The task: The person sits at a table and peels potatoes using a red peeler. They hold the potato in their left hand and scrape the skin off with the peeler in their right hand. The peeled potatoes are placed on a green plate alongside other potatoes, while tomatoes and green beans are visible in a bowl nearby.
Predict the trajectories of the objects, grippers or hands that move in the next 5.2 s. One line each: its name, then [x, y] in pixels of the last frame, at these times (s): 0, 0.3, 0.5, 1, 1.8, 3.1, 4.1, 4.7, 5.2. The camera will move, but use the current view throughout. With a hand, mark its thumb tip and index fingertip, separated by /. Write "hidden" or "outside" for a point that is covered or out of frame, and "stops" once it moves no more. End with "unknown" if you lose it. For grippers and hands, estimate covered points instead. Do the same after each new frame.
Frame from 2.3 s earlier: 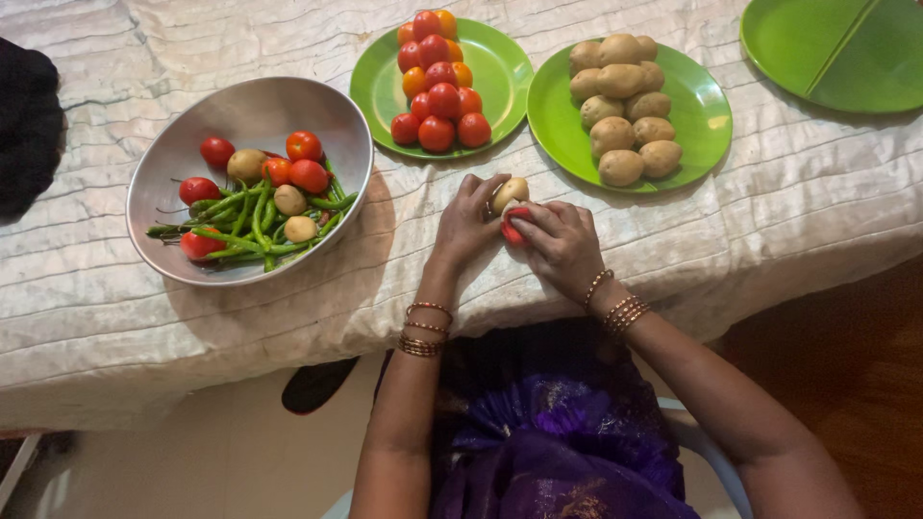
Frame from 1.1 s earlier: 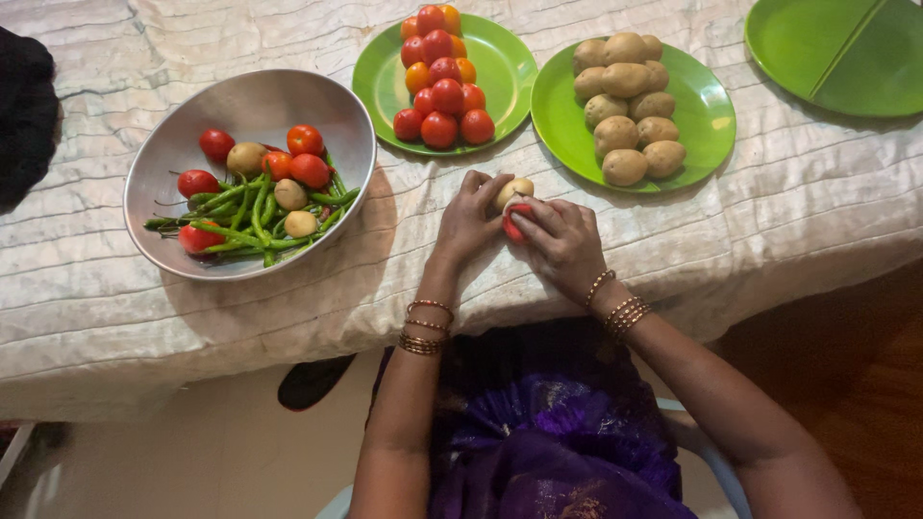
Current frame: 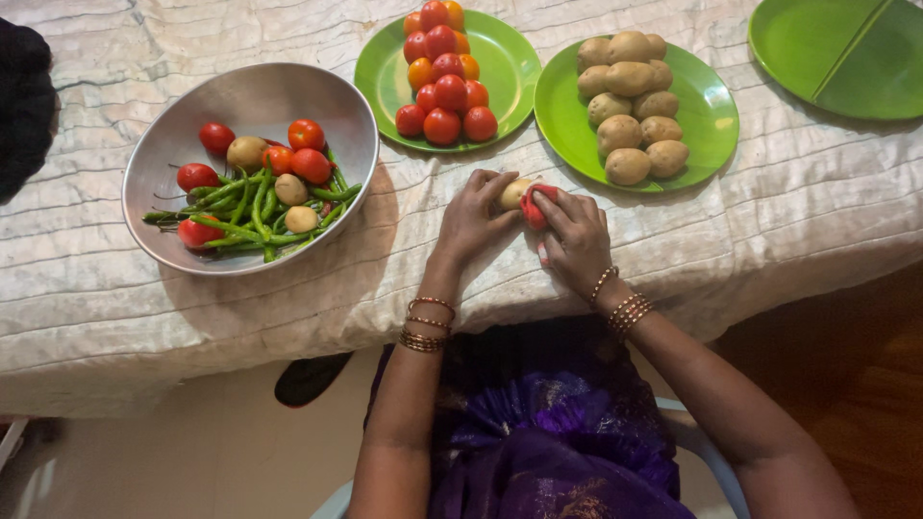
small red peeler: [537, 206] [518, 219] [516, 222] [534, 205] [514, 222] [524, 214] [532, 210] [518, 223] [534, 209]
right hand: [549, 234]/[535, 192] [529, 241]/[519, 213] [523, 248]/[513, 217] [544, 232]/[534, 192] [523, 246]/[512, 217] [537, 237]/[524, 206] [547, 237]/[531, 202] [533, 245]/[515, 216] [549, 234]/[533, 197]

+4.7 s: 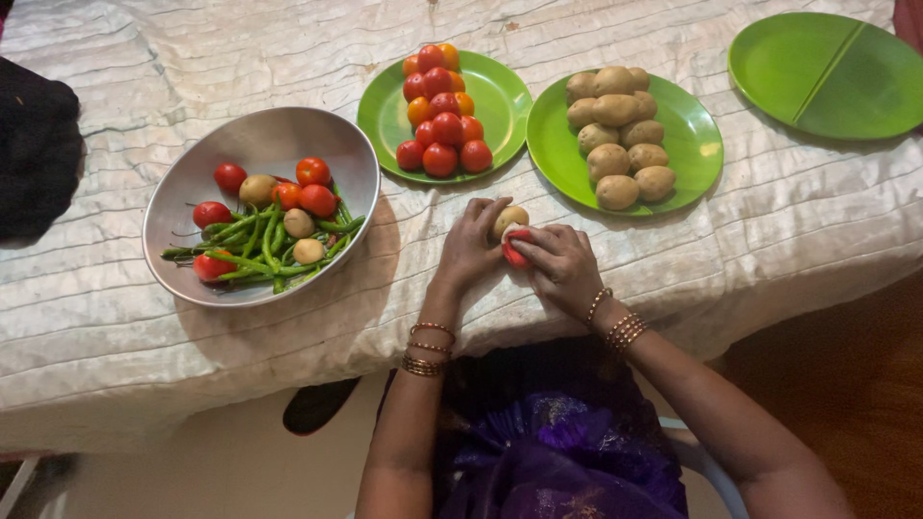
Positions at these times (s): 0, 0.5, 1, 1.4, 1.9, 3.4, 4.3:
small red peeler: [515, 247] [530, 232] [518, 241] [517, 242] [527, 233] [530, 229] [509, 245]
right hand: [530, 267]/[512, 240] [546, 256]/[529, 221] [532, 263]/[517, 236] [531, 264]/[516, 236] [544, 258]/[524, 223] [544, 255]/[528, 219] [523, 264]/[510, 237]

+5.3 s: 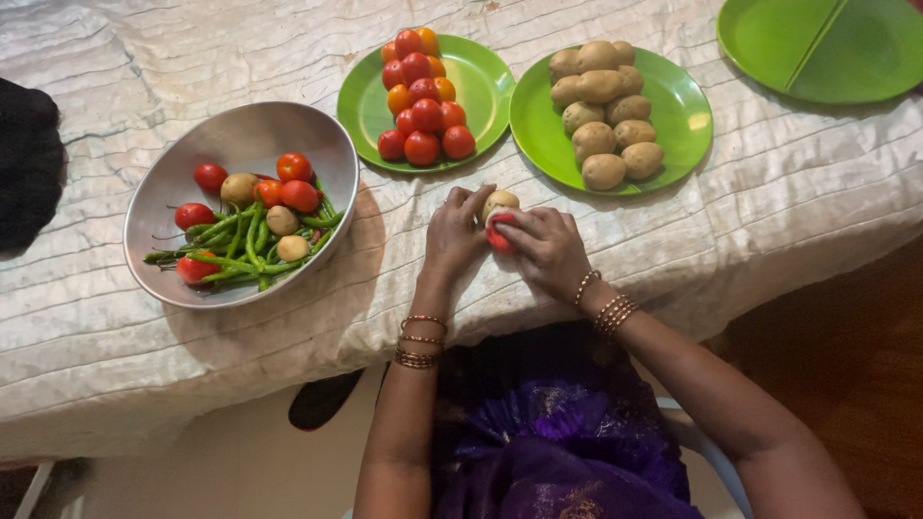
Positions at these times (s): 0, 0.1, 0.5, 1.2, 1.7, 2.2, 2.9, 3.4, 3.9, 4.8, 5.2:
small red peeler: [500, 231] [497, 234] [502, 233] [517, 218] [498, 238] [517, 215] [493, 247] [519, 213] [520, 219] [513, 240] [514, 237]
pale oval potato: [500, 206] [500, 207] [502, 207] [496, 208] [500, 207] [497, 210] [504, 212] [498, 212] [496, 199] [607, 117] [605, 115]
left hand: [499, 226]/[493, 188] [498, 220]/[493, 186] [503, 227]/[495, 187] [507, 232]/[489, 190] [503, 228]/[490, 193] [509, 231]/[500, 188] [502, 237]/[501, 193] [511, 237]/[498, 191] [505, 221]/[487, 179] [604, 146]/[606, 100] [605, 145]/[602, 97]
right hand: [515, 252]/[497, 223] [509, 260]/[495, 229] [517, 254]/[498, 224] [531, 243]/[516, 209] [508, 258]/[496, 231] [531, 241]/[514, 207] [508, 266]/[490, 243] [526, 239]/[519, 202] [528, 240]/[521, 215] [521, 260]/[515, 230] [520, 257]/[514, 226]

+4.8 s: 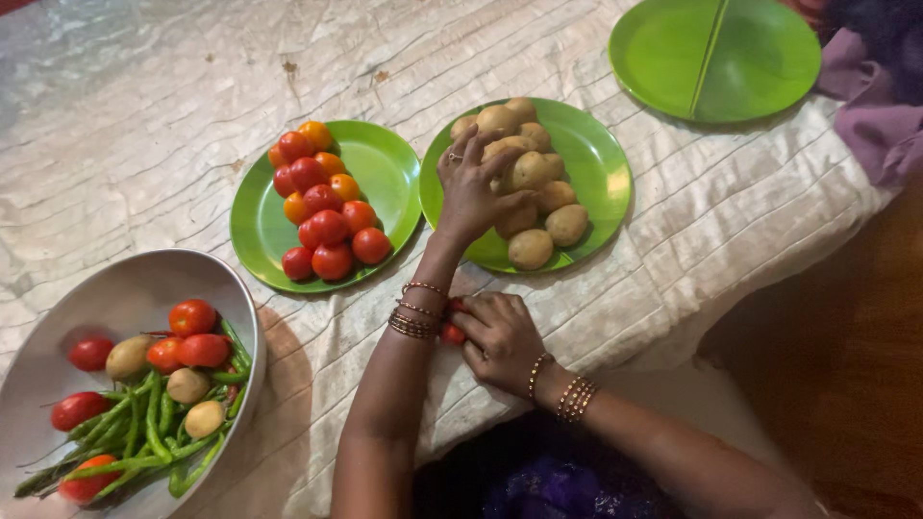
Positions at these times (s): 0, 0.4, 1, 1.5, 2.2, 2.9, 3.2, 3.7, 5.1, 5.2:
small red peeler: [454, 323] [454, 319] [449, 315] [452, 318] [444, 343] [448, 353] [443, 350] [441, 350] [436, 334] [433, 334]
left hand: [531, 200]/[523, 153] [532, 198]/[518, 150] [516, 175]/[496, 124] [487, 269]/[477, 249] [447, 312]/[447, 295] [450, 313]/[455, 299] [441, 312]/[452, 299] [442, 314]/[450, 299] [159, 377]/[128, 357] [159, 390]/[117, 361]
right hand: [466, 342]/[453, 312] [465, 338]/[451, 308] [468, 338]/[452, 310] [458, 332]/[442, 312] [461, 352]/[449, 338] [458, 361]/[442, 349] [460, 354]/[443, 342] [457, 353]/[444, 342] [459, 344]/[428, 332] [454, 344]/[426, 333]

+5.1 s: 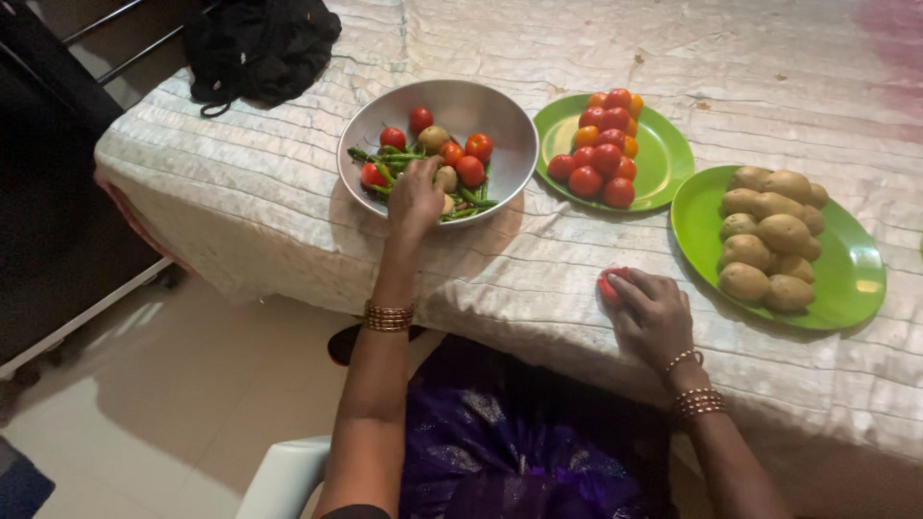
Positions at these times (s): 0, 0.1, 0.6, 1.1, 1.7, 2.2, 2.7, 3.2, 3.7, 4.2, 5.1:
small red peeler: [613, 287] [613, 284] [614, 283] [613, 281] [614, 282] [616, 281] [612, 280] [614, 282] [616, 288] [624, 286] [659, 277]
light brown potato: [433, 138] [433, 138] [433, 138] [433, 138] [433, 138] [445, 130] hidden hidden hidden [616, 246] [623, 272]
left hand: [438, 175]/[436, 152] [428, 183]/[428, 151] [439, 199]/[436, 175] [458, 221]/[451, 189] [464, 205]/[451, 185] [447, 136]/[444, 124] [442, 135]/[452, 121] [443, 138]/[444, 131] [461, 114]/[455, 93] [612, 271]/[612, 231] [625, 307]/[622, 258]
right hand: [621, 310]/[610, 279] [619, 306]/[610, 278] [618, 303]/[613, 276] [617, 301]/[612, 276] [625, 311]/[614, 278] [620, 308]/[616, 275] [620, 310]/[613, 274] [621, 306]/[617, 277] [618, 308]/[618, 281] [623, 312]/[624, 278] [654, 296]/[665, 268]

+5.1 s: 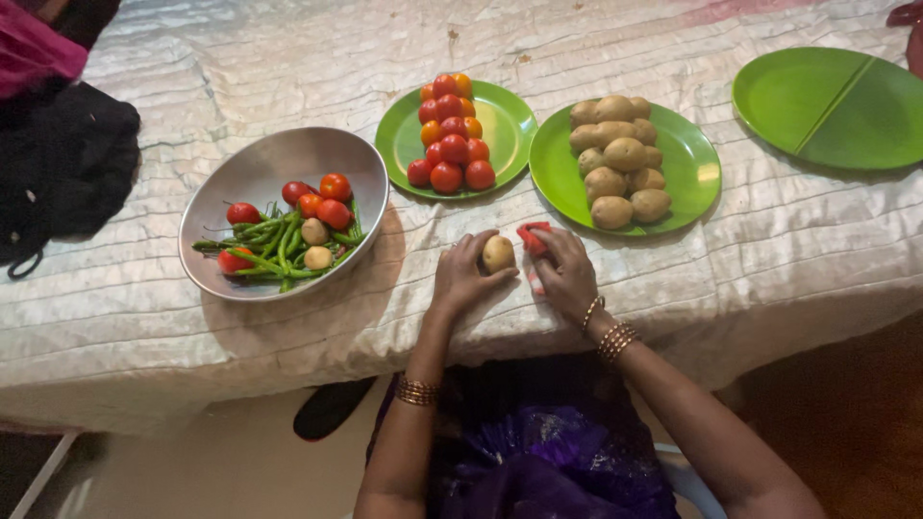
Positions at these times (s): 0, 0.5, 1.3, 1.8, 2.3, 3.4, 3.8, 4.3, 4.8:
small red peeler: [532, 239] [502, 260] [502, 264] [505, 259] [519, 249] [504, 262] [523, 246] [517, 252] [506, 265]
light brown potato: [498, 254] [494, 249] [506, 245] [499, 244] [502, 254] [504, 245] [505, 249] [504, 243] [513, 243]
right hand: [536, 258]/[534, 229] [513, 292]/[506, 253] [519, 285]/[501, 257] [513, 287]/[505, 251] [533, 279]/[518, 238] [511, 288]/[502, 254] [538, 268]/[523, 232] [531, 278]/[516, 240] [515, 288]/[503, 258]

